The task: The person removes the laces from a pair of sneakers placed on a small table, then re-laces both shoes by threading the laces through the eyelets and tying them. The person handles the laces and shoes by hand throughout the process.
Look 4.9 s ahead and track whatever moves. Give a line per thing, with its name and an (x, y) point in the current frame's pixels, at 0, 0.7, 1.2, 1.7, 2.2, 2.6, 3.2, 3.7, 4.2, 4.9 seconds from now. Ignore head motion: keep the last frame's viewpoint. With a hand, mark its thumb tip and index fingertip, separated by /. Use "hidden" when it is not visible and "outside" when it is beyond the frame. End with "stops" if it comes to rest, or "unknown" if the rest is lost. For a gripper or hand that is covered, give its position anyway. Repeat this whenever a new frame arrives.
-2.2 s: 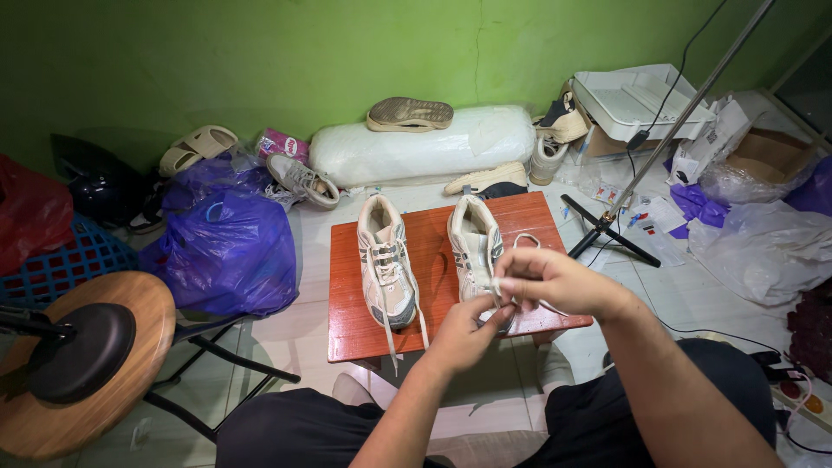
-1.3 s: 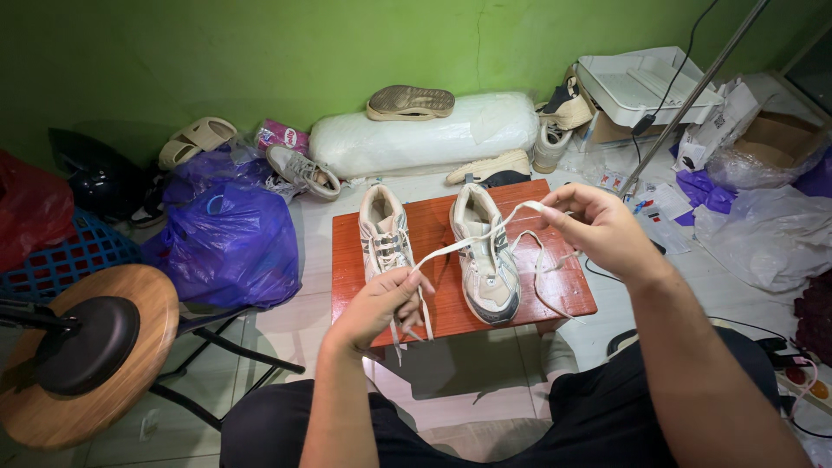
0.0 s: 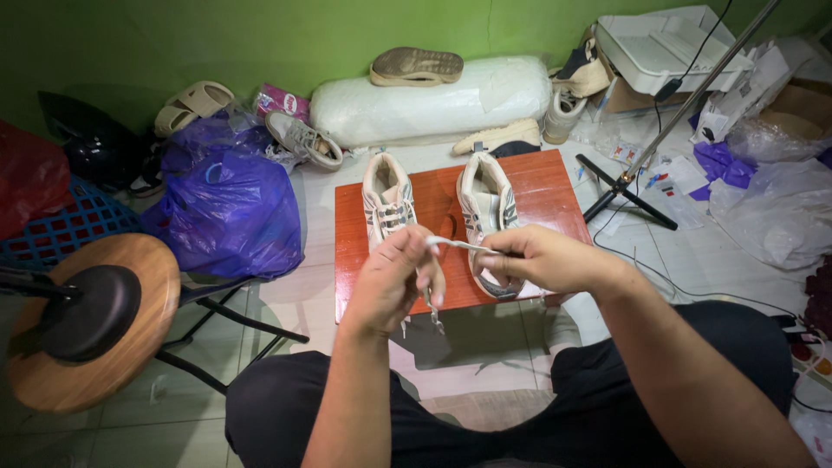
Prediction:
white shoelace: (449, 243) (458, 231) (470, 244) (416, 229) (365, 221) (376, 241) (454, 229) (453, 235) (446, 237) (478, 233)
left hand: (416, 233)/(436, 250) (428, 235)/(445, 246) (458, 253)/(472, 269) (331, 215)/(344, 212) (258, 223)/(271, 217) (289, 216)/(298, 210) (453, 233)/(455, 230) (440, 233)/(443, 234) (430, 234)/(428, 234) (477, 245)/(476, 238)
right hand: (491, 267)/(491, 280) (482, 263)/(475, 281) (476, 265)/(483, 283) (500, 271)/(503, 273) (539, 247)/(539, 255) (521, 241)/(529, 244) (471, 230)/(461, 206) (474, 231)/(465, 225) (501, 246)/(487, 239) (496, 247)/(491, 235)

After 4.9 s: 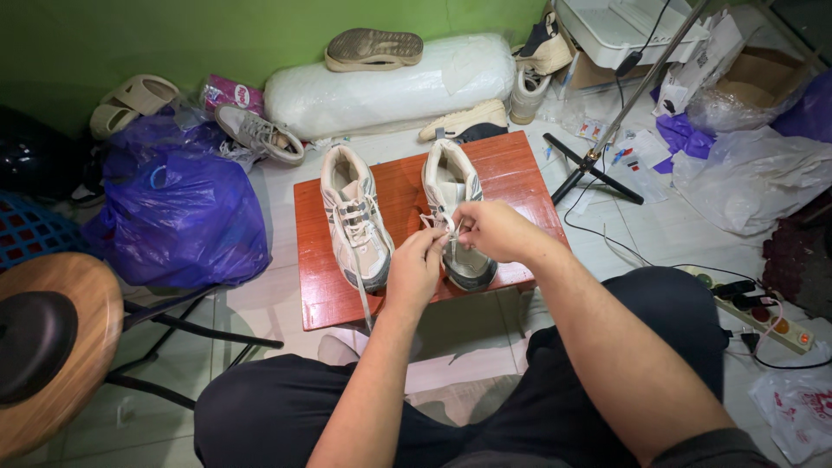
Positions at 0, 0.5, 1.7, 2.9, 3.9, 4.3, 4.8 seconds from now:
white shoelace: (445, 226) (448, 234) (452, 238) (452, 233) (453, 234) (457, 234) (474, 236)
left hand: (443, 239)/(442, 232) (452, 242)/(451, 236) (453, 246)/(451, 248) (459, 244)/(459, 242) stops
right hand: (464, 239)/(458, 227) (465, 237)/(472, 222) (471, 246)/(471, 239) (472, 247)/(475, 239) (472, 248)/(478, 241) (480, 241)/(485, 236) (507, 230)/(513, 227)

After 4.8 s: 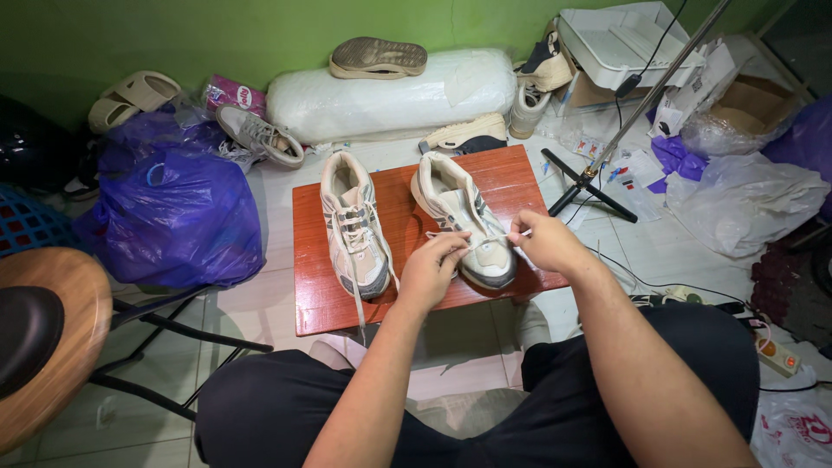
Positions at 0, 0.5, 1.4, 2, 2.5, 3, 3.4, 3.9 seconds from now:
white shoelace: (478, 242) (467, 245) (457, 239) (470, 240) (463, 243) (477, 239) stops
left hand: (465, 250)/(466, 244) (445, 244)/(443, 242) (446, 231)/(452, 234) (444, 235)/(450, 239) (445, 236)/(451, 238) (444, 234)/(448, 238) (459, 251)/(462, 254) (457, 256)/(458, 260)
right hand: (510, 238)/(516, 234) (520, 229)/(521, 229) (472, 246)/(478, 241) (557, 206)/(565, 202) (483, 244)/(493, 237) (540, 210)/(547, 210) (489, 240)/(498, 237) (526, 221)/(536, 220)

